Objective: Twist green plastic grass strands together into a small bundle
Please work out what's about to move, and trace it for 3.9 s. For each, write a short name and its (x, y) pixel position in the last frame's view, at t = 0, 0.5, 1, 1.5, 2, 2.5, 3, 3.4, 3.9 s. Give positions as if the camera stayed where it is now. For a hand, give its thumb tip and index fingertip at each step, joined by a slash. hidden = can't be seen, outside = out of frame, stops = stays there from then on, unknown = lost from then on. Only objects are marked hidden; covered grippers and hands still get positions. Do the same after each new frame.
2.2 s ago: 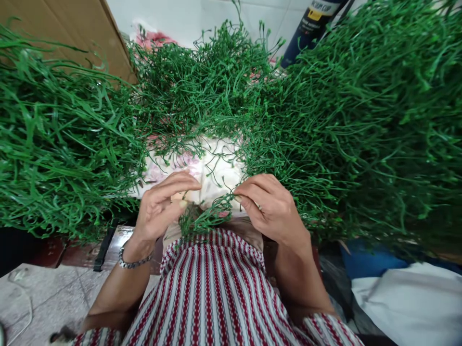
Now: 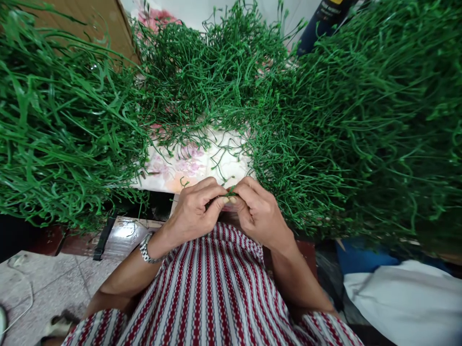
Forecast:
small bundle of green plastic grass: (230, 196) (218, 212) (224, 196) (226, 198) (226, 198) (227, 201) (225, 217) (221, 219) (220, 227)
left hand: (225, 197)/(228, 202) (226, 206)/(226, 211) (223, 196)/(221, 173) (223, 199)/(225, 200) (219, 193)/(225, 193) (227, 197)/(219, 206) (224, 208)/(209, 214) (212, 212)/(206, 214) (225, 220)/(206, 229)
right hand: (232, 197)/(228, 200) (249, 209)/(240, 220) (230, 197)/(228, 195) (232, 201)/(231, 196) (224, 203)/(227, 196) (221, 207)/(225, 202) (222, 219)/(233, 220) (229, 209)/(228, 214) (222, 225)/(231, 228)

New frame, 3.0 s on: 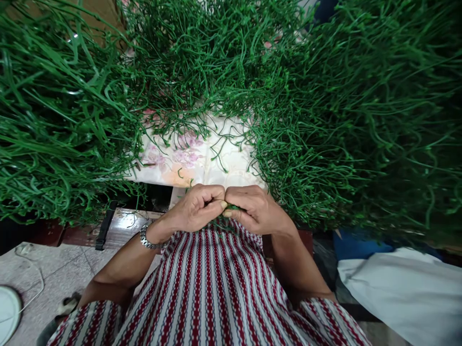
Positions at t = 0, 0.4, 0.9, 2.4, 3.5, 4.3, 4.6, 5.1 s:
small bundle of green plastic grass: (226, 211) (222, 213) (221, 223) (220, 192) (210, 192) (221, 190) (221, 188) (218, 206)
left hand: (225, 202)/(210, 209) (212, 206)/(206, 209) (227, 216)/(206, 225) (219, 159)/(214, 171) (215, 153)/(208, 166) (220, 173)/(222, 166) (219, 185)/(211, 191) (224, 207)/(210, 213)
right hand: (223, 214)/(235, 215) (231, 202)/(229, 208) (224, 221)/(233, 223) (222, 183)/(224, 192) (253, 179)/(249, 183) (220, 189)/(220, 185) (221, 189)/(219, 186) (224, 213)/(229, 215)

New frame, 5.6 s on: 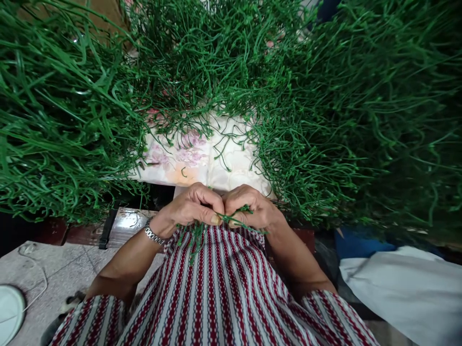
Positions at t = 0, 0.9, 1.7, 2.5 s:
small bundle of green plastic grass: (220, 220) (220, 217) (218, 190) (226, 194)
left hand: (222, 222)/(219, 224) (220, 218)/(209, 223) (225, 186)/(214, 193) (235, 185)/(225, 194)
right hand: (231, 226)/(229, 223) (228, 218)/(231, 219) (230, 185)/(224, 184) (233, 200)/(232, 194)

